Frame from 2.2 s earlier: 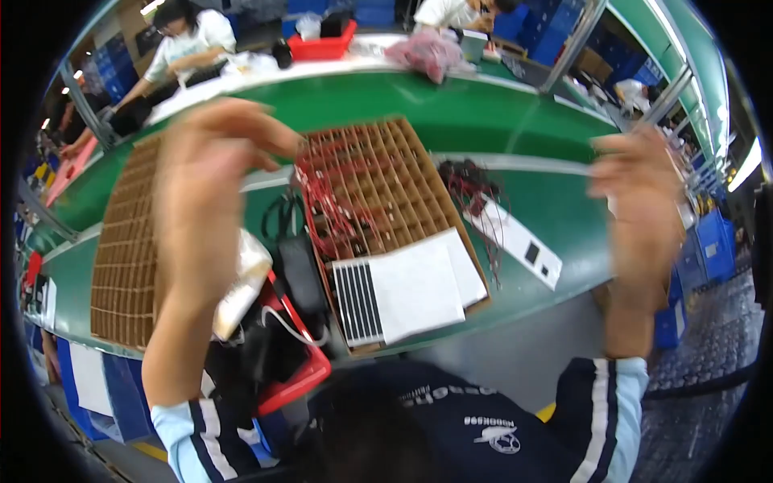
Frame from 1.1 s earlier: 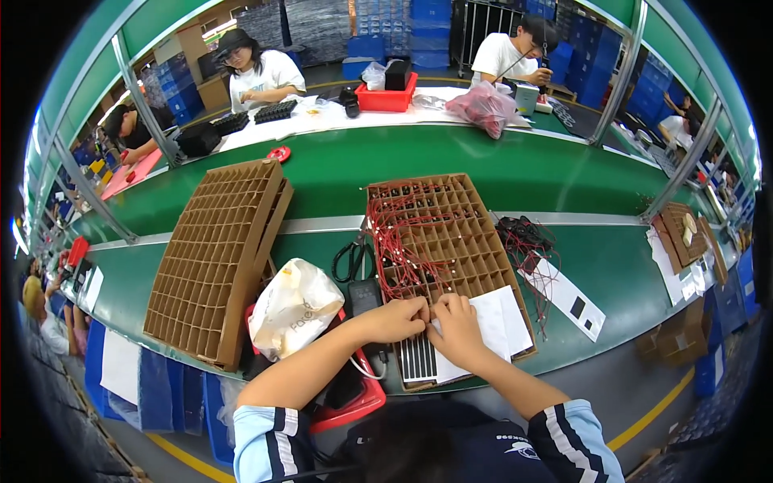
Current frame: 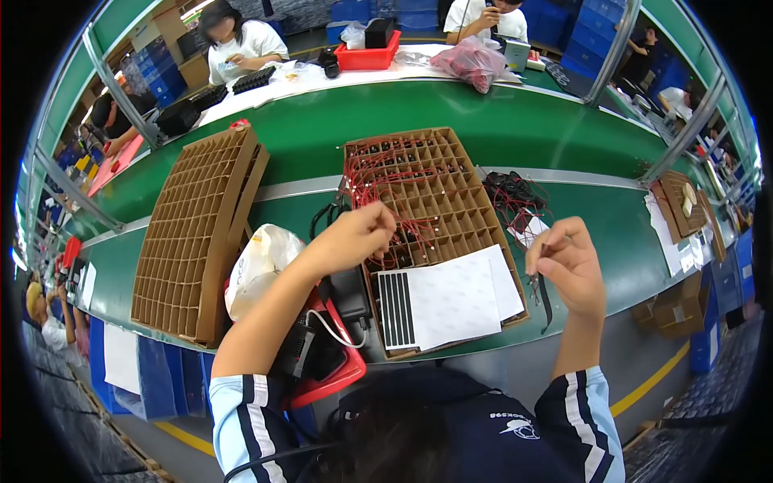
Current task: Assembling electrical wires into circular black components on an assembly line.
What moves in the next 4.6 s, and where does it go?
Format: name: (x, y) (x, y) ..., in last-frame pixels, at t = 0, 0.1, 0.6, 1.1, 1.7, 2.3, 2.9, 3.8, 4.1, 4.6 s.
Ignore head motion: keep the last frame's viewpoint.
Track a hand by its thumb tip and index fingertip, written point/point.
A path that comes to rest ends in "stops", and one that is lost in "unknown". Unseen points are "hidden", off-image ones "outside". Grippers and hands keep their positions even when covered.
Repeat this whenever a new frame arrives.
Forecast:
black foam strip: (545, 301) (535, 284) (477, 200) (528, 153) (504, 176) (477, 190) (466, 195) stops
round black speaker with red wire: hidden hidden hidden hidden (432, 186) (454, 216) (450, 215) (448, 212) (452, 213) (441, 209)
left hand: (387, 235)/(389, 230) (394, 227)/(395, 219) (405, 236)/(405, 226) (407, 239)/(407, 216) (440, 204)/(430, 175) (445, 203)/(457, 204) (444, 200)/(452, 205) (440, 193)/(448, 203) (448, 200)/(449, 205) (453, 211)/(446, 201)
right hand: (539, 264)/(550, 240) (515, 246)/(526, 217) (486, 204)/(480, 194) (512, 198)/(510, 169) (493, 193)/(490, 185) (473, 205)/(474, 202) (469, 202)/(464, 203) (471, 204)/(466, 201) (467, 206)/(465, 204) (461, 210)/(461, 201)

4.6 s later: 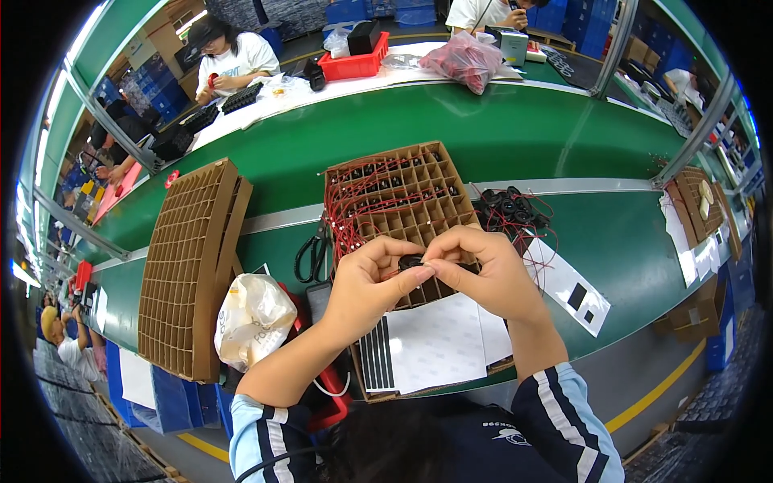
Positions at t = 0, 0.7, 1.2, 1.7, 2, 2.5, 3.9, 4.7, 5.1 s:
black foam strip: (423, 263) (443, 275) (441, 272) (429, 264) (421, 261) (434, 280) (427, 259) stops
left hand: (423, 267)/(419, 251) (413, 264)/(406, 225) (414, 258)/(408, 237) (402, 253)/(394, 233) (398, 248)/(397, 239) (398, 261)/(416, 252) (412, 254)/(406, 244) (405, 251)/(399, 246) (403, 249)/(398, 252)
right hand: (430, 270)/(432, 257) (429, 294)/(432, 267) (427, 280)/(434, 260) (427, 274)/(436, 260) (435, 276)/(439, 269) (440, 276)/(446, 272) (436, 265)/(444, 265) (443, 264)/(450, 267) (446, 267)/(453, 268)

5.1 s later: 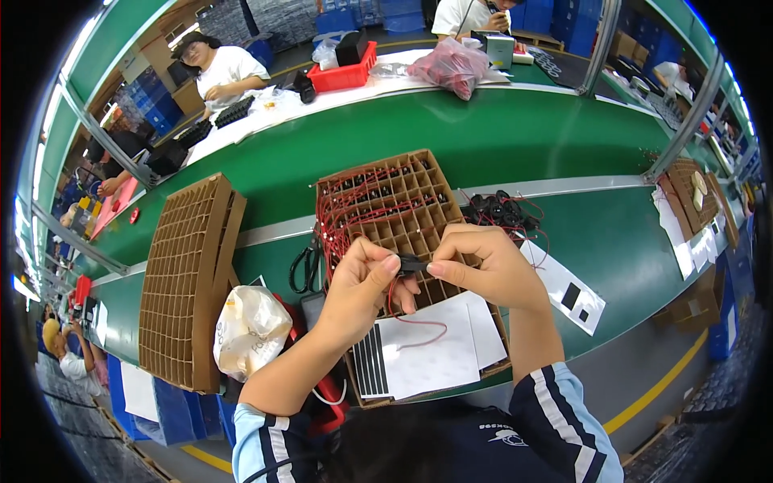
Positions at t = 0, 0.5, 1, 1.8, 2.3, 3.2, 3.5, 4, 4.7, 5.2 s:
round black speaker with red wire: (405, 263) (405, 270) (394, 274) (407, 254) (394, 280) (392, 265) (390, 266) (384, 263) (375, 282) (395, 289)
left hand: (391, 255)/(387, 258) (379, 252)/(396, 258) (368, 245)/(390, 231) (377, 253)/(382, 218) (375, 257)/(380, 218) (368, 248)/(383, 248) (369, 248)/(377, 244) (366, 246)/(382, 248) (407, 284)/(395, 249) (431, 301)/(402, 237)
right hand: (433, 271)/(441, 272) (427, 288)/(437, 275) (394, 307)/(385, 250) (400, 278)/(403, 229) (398, 307)/(387, 247) (398, 288)/(404, 245) (394, 288)/(386, 239) (393, 285)/(390, 240) (404, 293)/(381, 262) (407, 270)/(404, 271)

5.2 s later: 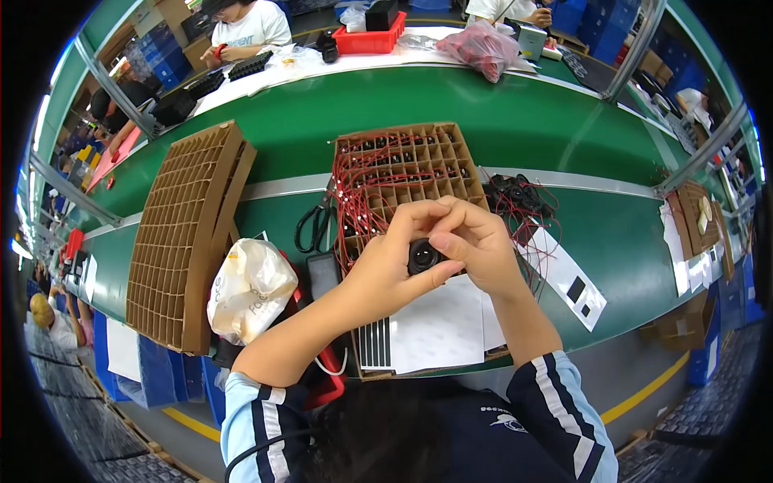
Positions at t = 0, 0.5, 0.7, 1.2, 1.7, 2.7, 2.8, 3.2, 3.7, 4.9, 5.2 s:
round black speaker with red wire: (423, 256) (431, 260) (436, 268) (352, 188) (412, 326) (418, 318) (419, 317) (418, 320) (420, 319) (424, 296) (394, 259)
small black adhesive pad: (586, 312) (586, 312) (586, 312) (586, 312) (586, 312) (586, 312) (586, 312) (586, 312) (588, 313) (563, 281) (400, 272)
left hand: (458, 273)/(437, 203) (464, 276)/(442, 215) (468, 286)/(450, 221) (385, 194)/(371, 185) (417, 338)/(411, 336) (424, 333)/(420, 330) (424, 333)/(420, 329) (424, 334)/(421, 331) (425, 334)/(420, 330) (425, 281)/(423, 289) (381, 237)/(408, 256)
right hand: (438, 237)/(434, 238) (440, 240)/(442, 242) (450, 248)/(446, 246) (440, 301)/(440, 293) (540, 291)/(536, 280) (594, 309)/(596, 308) (594, 309)/(597, 308) (595, 310)/(597, 308) (597, 306)/(598, 308) (571, 277)/(572, 272) (435, 259)/(431, 252)

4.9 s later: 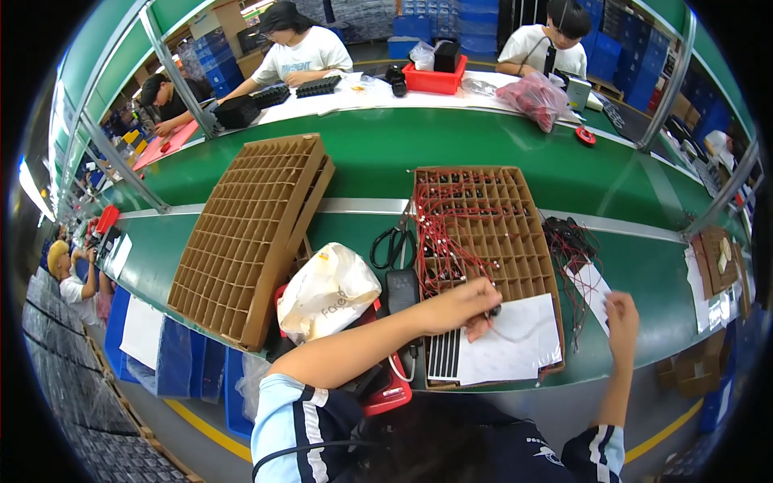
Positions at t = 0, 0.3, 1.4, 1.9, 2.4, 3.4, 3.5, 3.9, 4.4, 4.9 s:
round black speaker with red wire: (493, 309) (471, 274) (484, 292) (500, 341) (576, 234) hidden hidden hidden hidden hidden
black foam strip: (457, 353) (457, 353) (457, 353) (457, 353) (457, 353) (457, 353) (457, 353) (457, 353) (458, 346) (523, 364)
small black adhesive pad: (608, 297) (492, 274) (488, 289) hidden hidden hidden hidden hidden hidden hidden
left hand: (497, 295)/(491, 304) (463, 254)/(483, 273) (481, 275)/(482, 286) (495, 303)/(485, 320) (453, 275)/(460, 265) (446, 309)/(438, 297) (443, 324)/(436, 313) (440, 330)/(441, 302) stops
right hand: (608, 304)/(608, 300) (509, 275)/(505, 270) (491, 294)/(493, 268) (533, 308)/(516, 302) (577, 249)/(586, 230) (457, 321)/(458, 301) (458, 323)/(459, 306) (460, 324)/(463, 310) (467, 336)/(472, 328) (545, 363)/(556, 354)

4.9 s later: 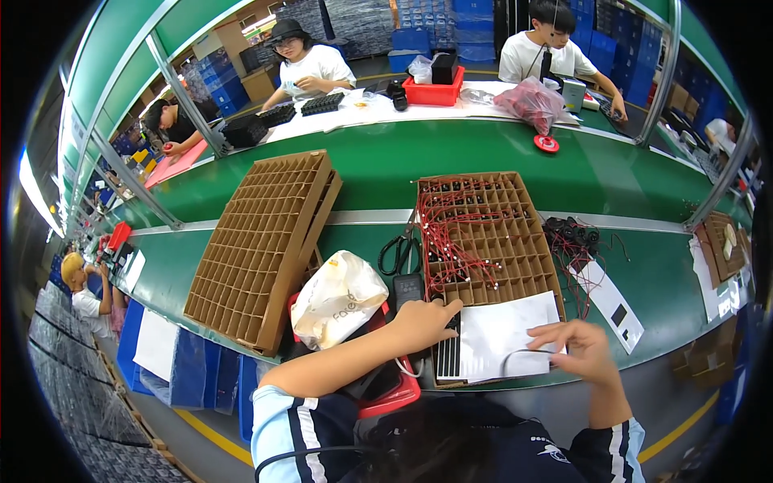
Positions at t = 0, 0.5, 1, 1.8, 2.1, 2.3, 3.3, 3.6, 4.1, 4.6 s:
black foam strip: (522, 351) (560, 343) (542, 323) (566, 261) (557, 242) (569, 244) (534, 242) (545, 244) (529, 238) (530, 241)
round black speaker with red wire: hidden (458, 306) (476, 295) (509, 273) (500, 275) (497, 267) stops
left hand: (454, 334)/(452, 307) (459, 316)/(453, 295) (456, 305)/(443, 291) (512, 288)/(517, 261) (503, 289)/(519, 265) (500, 282)/(509, 251) (496, 264)/(494, 256) (503, 277)/(491, 259) (491, 256)/(488, 251) (491, 259)/(491, 255)
right hand: (549, 357)/(559, 348) (551, 326)/(554, 309) (529, 308)/(522, 302) (546, 281)/(541, 256) (547, 276)/(539, 246) (539, 286)/(535, 278) (515, 267)/(512, 265) (507, 278)/(512, 269) (515, 276)/(522, 277) (511, 271)/(513, 275)

